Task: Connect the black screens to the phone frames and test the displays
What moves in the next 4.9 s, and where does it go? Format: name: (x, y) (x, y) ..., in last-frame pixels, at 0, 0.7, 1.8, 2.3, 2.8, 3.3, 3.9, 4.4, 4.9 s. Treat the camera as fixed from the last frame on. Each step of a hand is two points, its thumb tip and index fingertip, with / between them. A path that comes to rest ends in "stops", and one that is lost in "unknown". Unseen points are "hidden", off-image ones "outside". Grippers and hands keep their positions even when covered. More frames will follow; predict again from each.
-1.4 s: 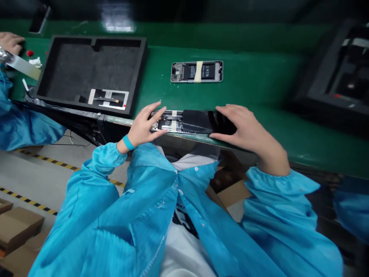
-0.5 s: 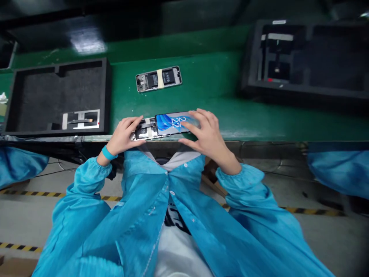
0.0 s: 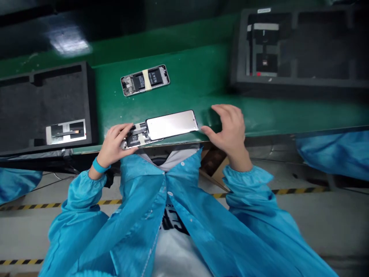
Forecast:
open phone frame with taped battery: (141, 135) (140, 134) (143, 133) (144, 133) (126, 132) (126, 132) (143, 131) (140, 134) (140, 134)
left hand: (137, 147)/(134, 123) (136, 146)/(134, 124) (137, 147)/(139, 120) (136, 146)/(140, 122) (163, 143)/(163, 112) (158, 140)/(163, 114) (148, 143)/(146, 113) (129, 149)/(125, 130) (128, 151)/(126, 136)
right hand: (199, 127)/(209, 107) (206, 122)/(207, 110) (194, 134)/(196, 122) (194, 138)/(194, 126) (192, 140)/(195, 127) (182, 152)/(185, 133) (204, 138)/(205, 119) (201, 138)/(203, 118) (199, 138)/(201, 118)

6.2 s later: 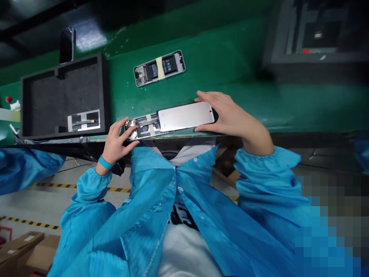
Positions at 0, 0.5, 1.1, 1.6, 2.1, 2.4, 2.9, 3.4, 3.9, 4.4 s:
open phone frame with taped battery: (149, 126) (150, 126) (150, 126) (151, 126) (151, 126) (151, 127) (152, 125) (152, 126) (133, 124) (133, 124)
left hand: (137, 141)/(136, 126) (142, 139)/(143, 116) (144, 139)/(146, 118) (144, 139)/(146, 115) (145, 139)/(144, 115) (145, 138)/(144, 115) (145, 138)/(144, 116) (147, 140)/(143, 114) (173, 131)/(179, 103) (171, 134)/(169, 104)
right hand: (194, 132)/(194, 92) (194, 129)/(191, 95) (194, 129)/(192, 96) (193, 129)/(190, 98) (193, 130)/(190, 99) (193, 129)/(190, 98) (201, 129)/(211, 87) (207, 127)/(208, 103) (205, 127)/(208, 96) (204, 134)/(215, 91)

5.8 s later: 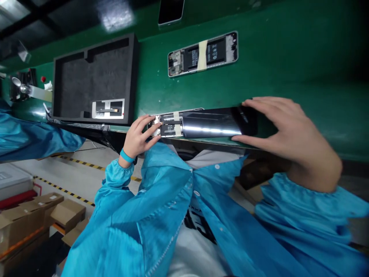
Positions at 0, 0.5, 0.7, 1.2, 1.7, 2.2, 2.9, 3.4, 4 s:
black phone screen: (218, 123) (219, 121) (219, 122) (218, 122) (220, 120) (218, 122) (219, 122) (217, 122) (236, 113)
open phone frame with taped battery: (176, 125) (176, 123) (178, 125) (177, 125) (175, 125) (174, 124) (174, 126) (174, 128) (181, 140)
left hand: (159, 136)/(161, 124) (167, 142)/(164, 116) (169, 139)/(172, 114) (167, 138)/(170, 110) (168, 137)/(171, 111) (163, 130)/(162, 121) (162, 126)/(156, 125) (164, 129)/(158, 125) (191, 120)/(196, 77)
right hand: (234, 135)/(240, 101) (234, 136)/(240, 100) (234, 135)/(241, 101) (236, 137)/(242, 98) (238, 136)/(241, 98) (235, 135)/(238, 100) (233, 134)/(234, 102) (231, 134)/(232, 102) (244, 136)/(290, 70)

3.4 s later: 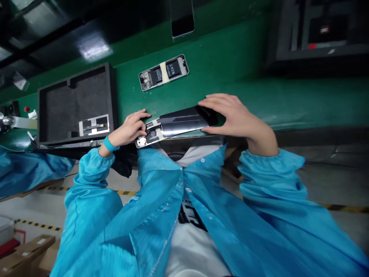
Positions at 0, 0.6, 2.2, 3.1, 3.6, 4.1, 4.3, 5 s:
black phone screen: (189, 122) (191, 110) hidden hidden hidden hidden hidden hidden
black phone screen: (322, 23) (322, 23) hidden (304, 16) outside (161, 159) (172, 141) (189, 136)
open phone frame with taped battery: (156, 132) (158, 138) (159, 127) (158, 126) (161, 124) (147, 129) stops
left hand: (148, 134)/(143, 133) (159, 121)/(158, 90) (150, 121)/(149, 114) (158, 138)/(155, 114) (161, 140)/(157, 115) (155, 125)/(167, 127) (152, 128)/(163, 122) (156, 125)/(160, 121)
right hand: (200, 129)/(194, 105) (205, 127)/(214, 79) unknown

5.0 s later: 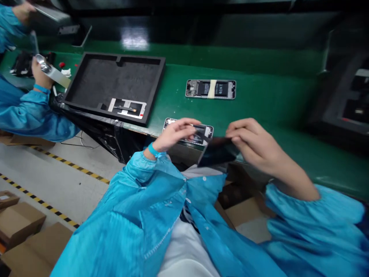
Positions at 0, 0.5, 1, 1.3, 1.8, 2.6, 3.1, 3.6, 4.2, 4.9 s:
black phone screen: (219, 152) (221, 131) (223, 133) (224, 133) (223, 132) (219, 135) stops
open phone frame with taped battery: (189, 132) (189, 132) (183, 129) (183, 129) (181, 129) (194, 130) (198, 130) stops
left hand: (196, 130)/(197, 127) (183, 123)/(182, 122) (172, 135)/(174, 125) (172, 135)/(175, 127) (172, 136)/(177, 129) (179, 141)/(191, 118) (178, 141)/(186, 120) (177, 140)/(189, 120) (176, 139)/(189, 121) (177, 139)/(186, 121)
right hand: (230, 138)/(225, 140) (189, 128)/(187, 120) (181, 131)/(178, 128) (180, 130)/(177, 128) (178, 132)/(175, 127) (215, 148)/(221, 117) (223, 156)/(231, 128) (261, 152)/(281, 129) (266, 147)/(275, 136) (265, 147)/(273, 139)

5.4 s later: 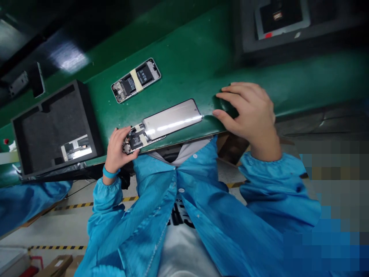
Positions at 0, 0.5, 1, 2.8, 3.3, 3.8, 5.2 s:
black phone screen: (172, 120) (167, 122) (163, 115) (90, 144) (79, 153) stops
black phone screen: (281, 15) (281, 15) hidden hidden hidden (171, 140) (162, 126)
open phone frame with taped battery: (142, 136) (140, 143) (125, 156) (125, 156) (125, 156) (125, 156) (134, 142)
left hand: (139, 148)/(132, 130) (129, 139)/(129, 139) (132, 138)/(127, 140) (80, 142)/(76, 136) (108, 159)/(119, 146) (127, 148)/(135, 135) (130, 148)/(125, 139)
right hand: (210, 111)/(214, 97) (180, 136)/(166, 101) (164, 127)/(157, 104) unknown

